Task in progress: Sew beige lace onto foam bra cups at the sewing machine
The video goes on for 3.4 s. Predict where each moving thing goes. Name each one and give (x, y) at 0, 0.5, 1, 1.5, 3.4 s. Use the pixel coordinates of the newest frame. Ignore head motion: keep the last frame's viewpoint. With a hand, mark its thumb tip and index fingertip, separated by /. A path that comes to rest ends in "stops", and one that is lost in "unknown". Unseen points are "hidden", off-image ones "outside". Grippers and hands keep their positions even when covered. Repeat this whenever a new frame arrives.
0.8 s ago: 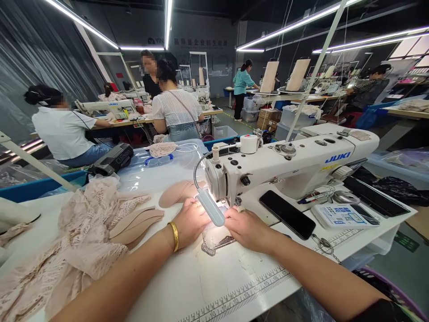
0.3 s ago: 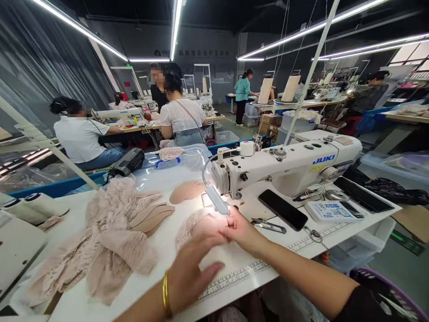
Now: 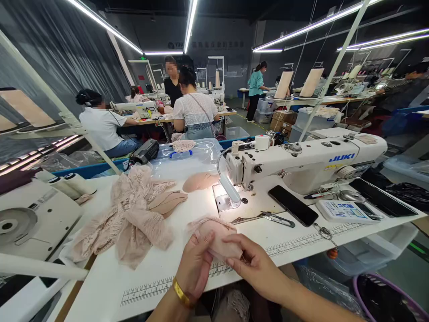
beige foam bra cup with lace: (218, 240) (223, 243) (226, 236) (228, 239) (237, 241)
left hand: (215, 230)/(217, 224) (217, 238)/(217, 219) (219, 224)/(221, 214) (227, 222)/(229, 217) (231, 253)/(229, 259)
right hand: (227, 257)/(222, 237) (243, 235)/(235, 216) (239, 238)/(240, 214) (245, 229)/(242, 207) (238, 216)/(238, 223)

